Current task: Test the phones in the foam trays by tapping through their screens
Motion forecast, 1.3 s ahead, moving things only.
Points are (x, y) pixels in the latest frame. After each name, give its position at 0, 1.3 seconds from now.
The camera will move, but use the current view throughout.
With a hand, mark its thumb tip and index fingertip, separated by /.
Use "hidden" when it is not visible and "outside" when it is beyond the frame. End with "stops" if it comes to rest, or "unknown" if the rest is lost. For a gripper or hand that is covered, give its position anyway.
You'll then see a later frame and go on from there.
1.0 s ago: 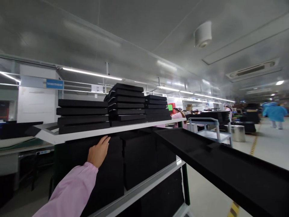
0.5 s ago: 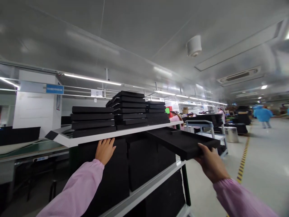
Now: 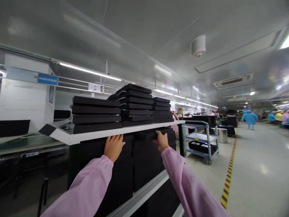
left hand: (124, 140)/(124, 133) (139, 134)/(138, 131)

